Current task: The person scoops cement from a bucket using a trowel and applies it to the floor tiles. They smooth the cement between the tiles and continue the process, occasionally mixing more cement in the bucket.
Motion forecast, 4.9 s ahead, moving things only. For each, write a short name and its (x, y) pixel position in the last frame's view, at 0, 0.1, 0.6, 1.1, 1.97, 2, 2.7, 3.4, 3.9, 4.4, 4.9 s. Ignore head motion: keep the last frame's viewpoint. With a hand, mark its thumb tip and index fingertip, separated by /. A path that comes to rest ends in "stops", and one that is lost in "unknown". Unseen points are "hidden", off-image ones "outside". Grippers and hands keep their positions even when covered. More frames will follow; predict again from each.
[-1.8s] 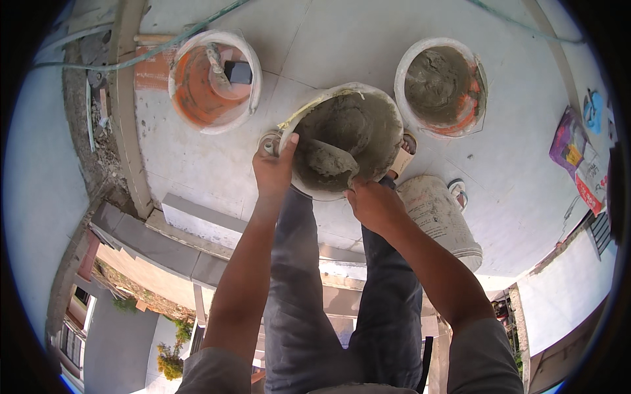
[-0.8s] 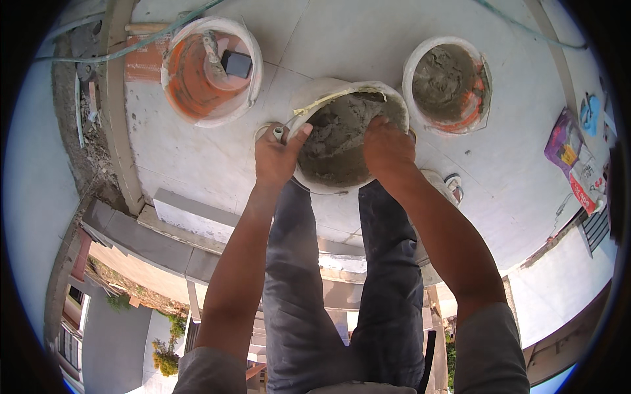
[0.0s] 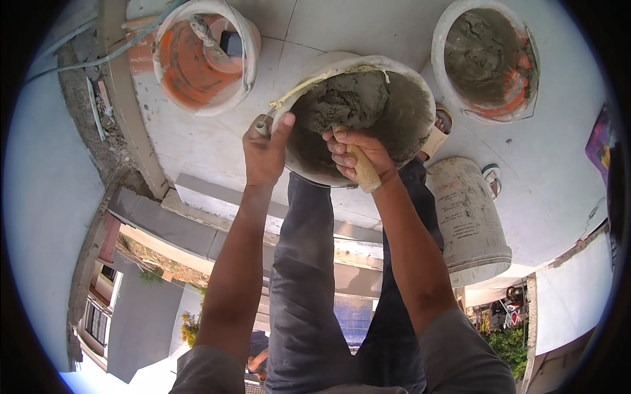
white cement bucket with yellow-wrapped wire handle: (355, 118) (356, 118) (366, 119) (362, 121) (336, 123) (335, 123) (334, 118) (330, 141) (256, 144) (226, 164) (574, 48)
wooden-handled trowel: (340, 128) (339, 111) (391, 150) (380, 151) (368, 165) (370, 167) (373, 149) (460, 286) (467, 293) (513, 285) (558, 286)
left hand: (290, 114)/(273, 138) (290, 113)/(272, 139) (305, 112)/(294, 130) (305, 114)/(286, 139) (266, 124)/(259, 141) (266, 122)/(259, 139) (265, 121)/(253, 138) (340, 165)/(327, 165) (216, 163)/(214, 163) (176, 106)/(189, 113) unknown
right hand: (344, 131)/(331, 136) (360, 113)/(340, 113) (402, 178)/(398, 171) (406, 174)/(405, 168) (357, 207)/(372, 198) (355, 210)/(370, 201) (355, 176)/(371, 166) (426, 304)/(427, 292) (438, 305)/(434, 295) (506, 283)/(502, 278) (555, 287)/(551, 285)

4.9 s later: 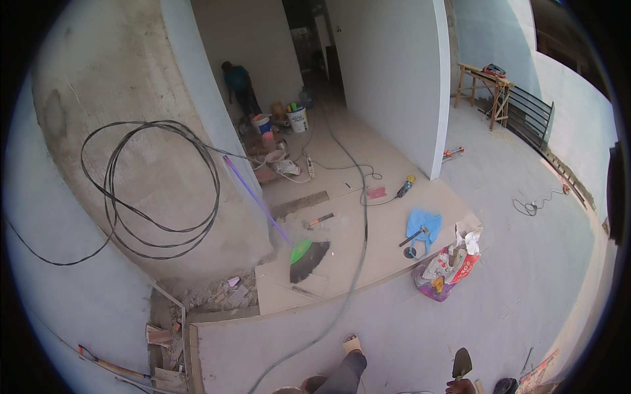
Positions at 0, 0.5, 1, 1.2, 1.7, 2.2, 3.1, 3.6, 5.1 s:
white cement bucket with yellow-wrapped wire handle: (289, 391) (301, 341) (311, 318) (324, 322) (345, 311) (339, 252) (340, 201) (348, 197) (324, 233)
wooden-handled trowel: (460, 372) (438, 292) (433, 284) (441, 260) (440, 234) (419, 164) (377, 153) (359, 159) (314, 198)
left hand: (278, 368)/(280, 372) (285, 335)/(288, 339) (296, 323)/(298, 326) (305, 327)/(308, 330) (333, 318)/(340, 320) (331, 259)/(336, 265) (340, 204)/(346, 207) (351, 195)/(357, 203) (304, 243)/(309, 252)
right hand: (455, 378)/(451, 382) (431, 312)/(434, 313) (434, 297)/(435, 299) (443, 275)/(444, 274) (442, 243)/(443, 245) (420, 175)/(422, 176) (381, 158)/(383, 159) (362, 159)/(366, 160) (323, 196)/(324, 194)

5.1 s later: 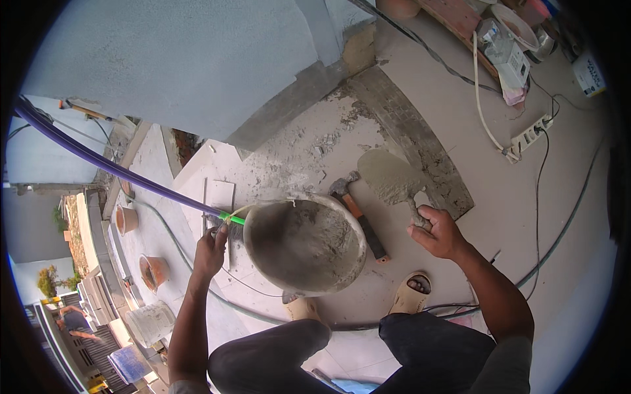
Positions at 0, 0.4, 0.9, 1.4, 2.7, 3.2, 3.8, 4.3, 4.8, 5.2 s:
white cement bucket with yellow-wrapped wire handle: (305, 244) (306, 236) (341, 238) (344, 234) (348, 229) (352, 230) (352, 229) (354, 240) (356, 236) (351, 229)
wooden-handled trowel: (404, 192) (415, 186) (383, 212) (358, 238) (410, 169) (390, 95) (428, 149) (366, 253) (372, 253) (373, 252)
left hand: (224, 228)/(224, 237) (233, 210)/(251, 224) (284, 198)/(293, 222) (292, 195)/(301, 219) (280, 202)/(291, 223) (287, 210)/(299, 231) (285, 199)/(294, 218) (296, 214)/(310, 234) (292, 207)/(308, 225) (278, 206)/(294, 225)
right hand: (414, 226)/(423, 226) (424, 215)/(433, 213) (400, 232)/(406, 222) (376, 254)/(383, 252) (427, 177)/(427, 185) (392, 110)/(394, 109) (428, 176)/(434, 162) (384, 260)/(389, 255) (380, 262)/(383, 254) (393, 258)/(395, 256)

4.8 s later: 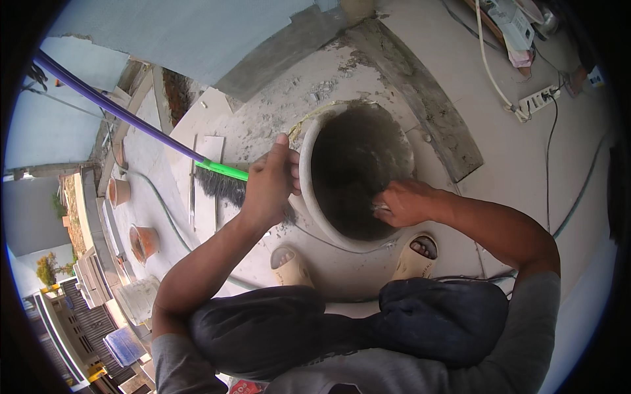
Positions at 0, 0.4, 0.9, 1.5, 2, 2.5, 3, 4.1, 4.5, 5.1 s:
white cement bucket with yellow-wrapped wire handle: (355, 175) (349, 170) (351, 169) (353, 168) (360, 194) (358, 194) (358, 179) (351, 171) (353, 183) (362, 194)
wooden-handled trowel: (374, 206) (375, 199) (432, 85) (452, 95) (378, 192) (391, 174) (369, 210) (463, 147) (360, 150) (380, 162)
left hand: (279, 137)/(297, 161) (264, 141)/(282, 164) (264, 145)/(280, 165) (268, 134)/(287, 153) (301, 156)/(313, 178) (301, 151)/(315, 175) (289, 134)/(303, 155) (274, 130)/(289, 146) (287, 142)/(297, 161) (304, 152)/(313, 175)
right hand: (382, 215)/(386, 208) (399, 205)/(401, 206) (441, 107)/(444, 98) (455, 127)/(459, 109) (397, 208)/(392, 195) (403, 200)/(406, 195) (377, 219)/(381, 215) (462, 167)/(470, 154) (390, 179)/(380, 159) (395, 198)/(394, 188)

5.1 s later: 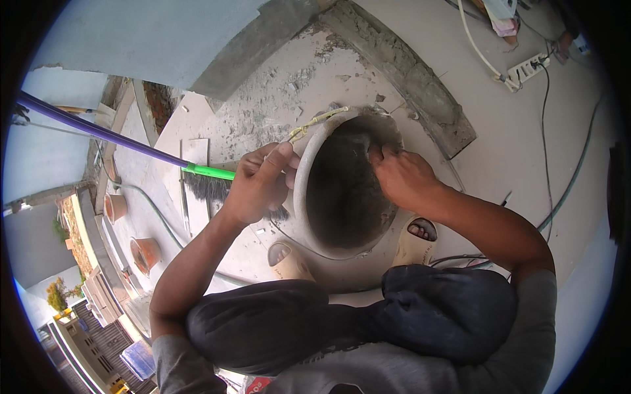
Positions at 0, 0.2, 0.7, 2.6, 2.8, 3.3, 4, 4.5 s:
white cement bucket with yellow-wrapped wire handle: (347, 182) (350, 185) (350, 184) (342, 173) (344, 173) (334, 160) stops
wooden-handled trowel: (367, 146) (368, 182) (368, 189) (375, 155) (364, 179) (380, 177) (365, 20) (407, 60)
left hand: (281, 145)/(294, 167) (285, 147)/(298, 171) (286, 142)/(299, 164) (265, 137)/(276, 154) (271, 140)/(287, 159) (260, 129)/(275, 146) (257, 152)/(276, 168) (252, 147)/(268, 161)
right hand: (386, 182)/(384, 172) (390, 207)/(388, 196) (378, 209)/(384, 205) (398, 181)/(398, 172) (385, 196)/(387, 195) (419, 181)/(416, 186) (376, 39)/(378, 36) (430, 91)/(424, 71)

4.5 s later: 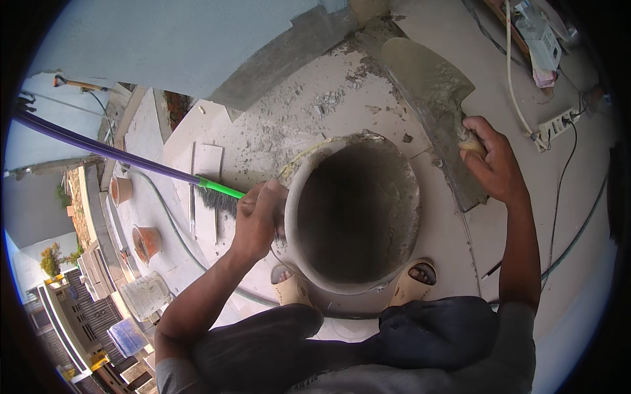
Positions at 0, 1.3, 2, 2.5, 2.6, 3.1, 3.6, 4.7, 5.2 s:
white cement bucket with yellow-wrapped wire handle: (351, 213) (358, 214) (357, 216) (363, 226) (361, 223) (360, 219) (366, 223) (351, 236) (318, 215)
wooden-handled trowel: (449, 113) (461, 99) (420, 188) (378, 233) (380, 251) (462, 175) (416, 51) (391, 207) (375, 237)
left hand: (271, 183)/(285, 197) (274, 181)/(288, 196) (275, 183)/(289, 197) (288, 201)/(303, 215) (283, 196)/(298, 211) (278, 187)/(292, 201) (287, 199)/(301, 213) (289, 189)/(302, 205) (244, 164)/(243, 174)
right hand: (465, 153)/(463, 128) (460, 137)/(466, 120) (445, 220)/(448, 206) (395, 256)/(397, 251) (396, 263)/(402, 261) (477, 201)/(466, 197) (418, 74)/(424, 69) (403, 244)/(406, 223) (402, 249)/(403, 237)

